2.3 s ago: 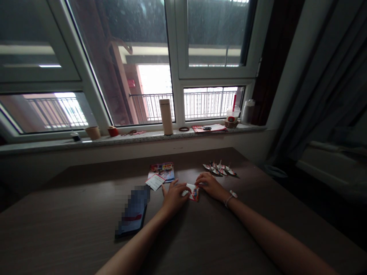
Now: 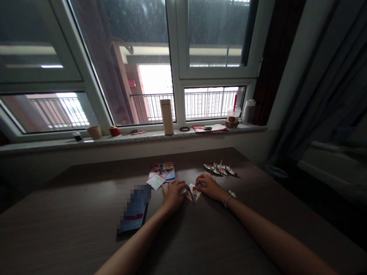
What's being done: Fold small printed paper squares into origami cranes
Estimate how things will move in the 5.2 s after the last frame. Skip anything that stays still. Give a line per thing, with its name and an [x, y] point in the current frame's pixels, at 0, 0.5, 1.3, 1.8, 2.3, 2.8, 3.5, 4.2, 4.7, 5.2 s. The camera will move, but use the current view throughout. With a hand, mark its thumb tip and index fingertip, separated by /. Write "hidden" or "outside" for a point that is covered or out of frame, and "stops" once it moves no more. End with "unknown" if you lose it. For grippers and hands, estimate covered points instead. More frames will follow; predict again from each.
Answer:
partly folded printed paper square: [193, 192] [194, 192] [192, 192] [192, 193] [191, 193] [191, 193] [192, 195] [191, 187] [200, 179] [193, 185]
left hand: [186, 193]/[189, 191] [190, 196]/[188, 194] [186, 191]/[188, 186] [188, 190]/[187, 190] [186, 191]/[188, 188] [186, 190]/[186, 187] stops
right hand: [196, 188]/[196, 187] [195, 188]/[195, 187] [197, 188]/[195, 188] [196, 188]/[194, 188] [193, 189]/[194, 187] [192, 189]/[193, 186] [193, 189]/[194, 187] [194, 184]/[196, 183] [198, 179]/[198, 180] [193, 192]/[193, 188]

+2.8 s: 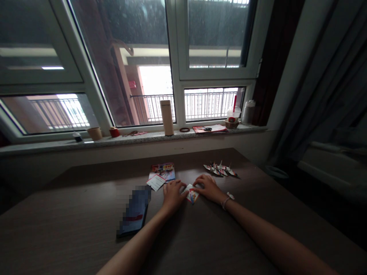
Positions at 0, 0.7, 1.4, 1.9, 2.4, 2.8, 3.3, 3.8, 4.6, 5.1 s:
partly folded printed paper square: [192, 194] [192, 195] [192, 188] [200, 180] [194, 185] [194, 187] [195, 187] [192, 186] [192, 189] [192, 190]
right hand: [192, 189]/[193, 186] [193, 189]/[194, 187] [195, 184]/[196, 184] [199, 180]/[199, 181] [194, 193]/[193, 189] [197, 188]/[193, 187] [201, 184]/[195, 185] [198, 189]/[194, 188] [196, 190]/[194, 192] [194, 191]/[194, 191]

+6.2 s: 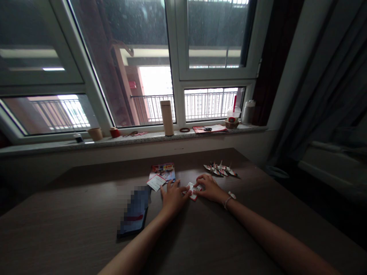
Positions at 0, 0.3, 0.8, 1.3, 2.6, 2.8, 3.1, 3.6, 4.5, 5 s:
left hand: [190, 192]/[189, 189] [190, 193]/[190, 188] [191, 194]/[191, 188] [192, 194]/[190, 189] [194, 201]/[191, 190] [193, 195]/[191, 190] stops
right hand: [193, 194]/[194, 187] [194, 191]/[194, 187] [203, 186]/[196, 185] [200, 187]/[197, 185] [196, 185]/[197, 185] stops

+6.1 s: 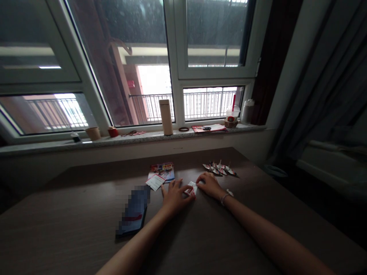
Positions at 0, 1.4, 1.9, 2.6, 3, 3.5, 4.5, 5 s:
right hand: [197, 184]/[196, 183] [195, 192]/[196, 185] [195, 197]/[195, 185] [196, 191]/[196, 185] [195, 198]/[196, 185] [195, 194]/[196, 185] [197, 185]/[196, 183] [199, 183]/[196, 183]

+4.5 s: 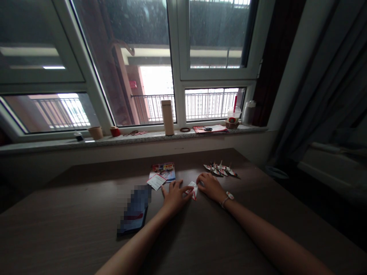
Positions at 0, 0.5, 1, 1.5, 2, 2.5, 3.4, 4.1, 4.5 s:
right hand: [198, 185]/[197, 184] [199, 184]/[197, 184] [198, 188]/[197, 184] [197, 193]/[197, 185] [195, 201]/[196, 184] [195, 197]/[197, 185] [197, 191]/[197, 185] [199, 184]/[196, 184] [196, 185]/[197, 183]

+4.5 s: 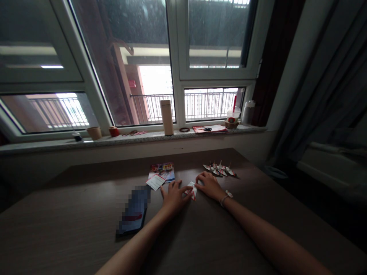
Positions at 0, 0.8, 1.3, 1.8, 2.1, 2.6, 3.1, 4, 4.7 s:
right hand: [195, 185]/[196, 183] [197, 184]/[196, 183] [197, 186]/[196, 183] [197, 192]/[195, 184] [195, 197]/[195, 185] [195, 200]/[195, 184] [196, 191]/[194, 183] stops

